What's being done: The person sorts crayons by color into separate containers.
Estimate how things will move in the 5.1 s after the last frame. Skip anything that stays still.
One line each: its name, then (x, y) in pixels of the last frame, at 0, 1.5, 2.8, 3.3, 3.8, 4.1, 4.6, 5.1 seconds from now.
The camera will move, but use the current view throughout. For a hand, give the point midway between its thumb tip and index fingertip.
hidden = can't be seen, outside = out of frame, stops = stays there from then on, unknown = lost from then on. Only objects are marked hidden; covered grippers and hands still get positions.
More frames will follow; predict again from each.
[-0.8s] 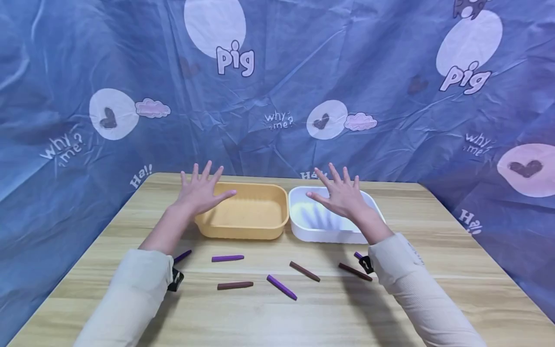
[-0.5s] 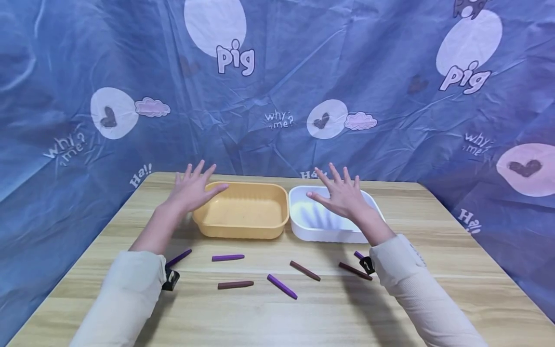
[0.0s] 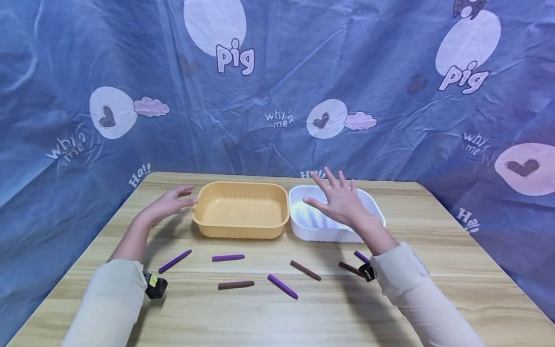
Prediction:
brown crayon: (236, 285) (235, 285) (239, 265) (246, 235) (249, 214) (248, 209) (247, 199) (242, 197)
left hand: (198, 194) (198, 206) stops
right hand: (315, 187) (248, 282) (252, 266) (259, 236) (261, 215) (260, 209) (259, 199) (253, 197)

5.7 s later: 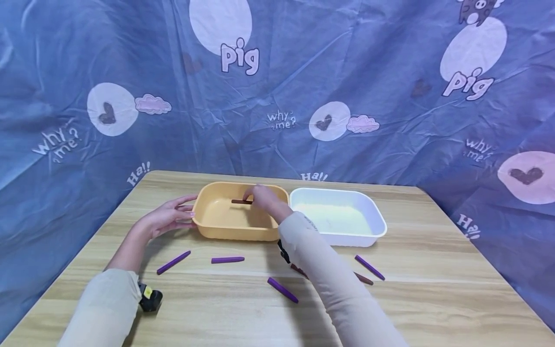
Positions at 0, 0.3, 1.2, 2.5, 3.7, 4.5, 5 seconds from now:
brown crayon: (300, 271) (300, 271) (300, 271) (304, 273) (305, 273) (297, 246) (291, 234)
right hand: (253, 203) (253, 206) (253, 203) (316, 276) (318, 277) (309, 250) (301, 235)

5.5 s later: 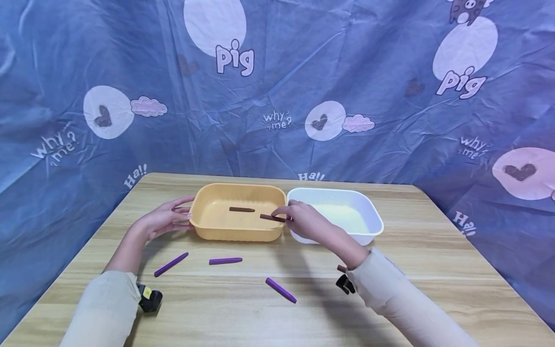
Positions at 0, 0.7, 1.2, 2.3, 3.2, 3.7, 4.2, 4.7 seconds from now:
brown crayon: (273, 218) (255, 200) (242, 200) (239, 212) stops
brown crayon: (343, 268) (343, 268) (343, 268) (343, 268) (343, 268) (343, 268) (343, 268) (352, 274)
right hand: (286, 220) (266, 201) (252, 201) (247, 211) (260, 206) (302, 221) (343, 251) (364, 277)

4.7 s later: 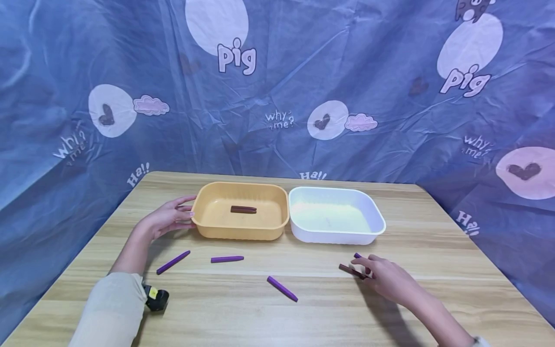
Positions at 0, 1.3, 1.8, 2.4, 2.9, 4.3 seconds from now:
brown crayon: (354, 273) (349, 264) (339, 256) (325, 248) (312, 239) (267, 209)
right hand: (367, 276) (361, 268) (351, 259) (339, 252) (325, 241) (278, 209)

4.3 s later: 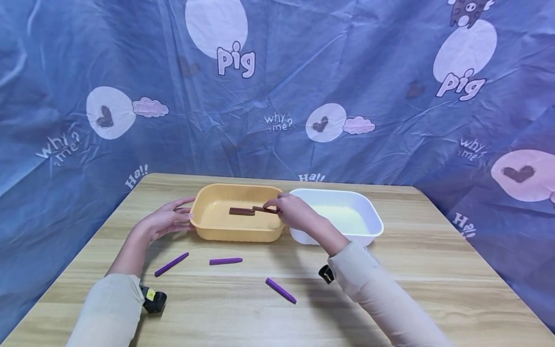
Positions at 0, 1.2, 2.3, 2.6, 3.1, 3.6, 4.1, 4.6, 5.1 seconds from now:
brown crayon: (265, 210) (243, 213) stops
left hand: (195, 209) (195, 209) (195, 209) (195, 209) (192, 208) (187, 233) (181, 256) (169, 269) (170, 272)
right hand: (277, 211) (246, 215) (261, 204) (291, 195) (368, 205) (385, 211) (384, 215) stops

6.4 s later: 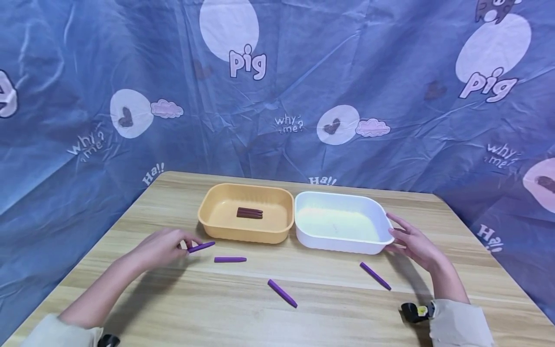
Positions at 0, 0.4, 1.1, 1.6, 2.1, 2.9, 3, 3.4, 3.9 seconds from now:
purple crayon: (200, 248) (210, 238) (227, 225) (249, 216) (279, 208) (303, 196) (305, 196) (319, 199) (329, 208)
left hand: (196, 252) (207, 243) (224, 228) (248, 220) (279, 211) (303, 197) (305, 196) (319, 198) (330, 207)

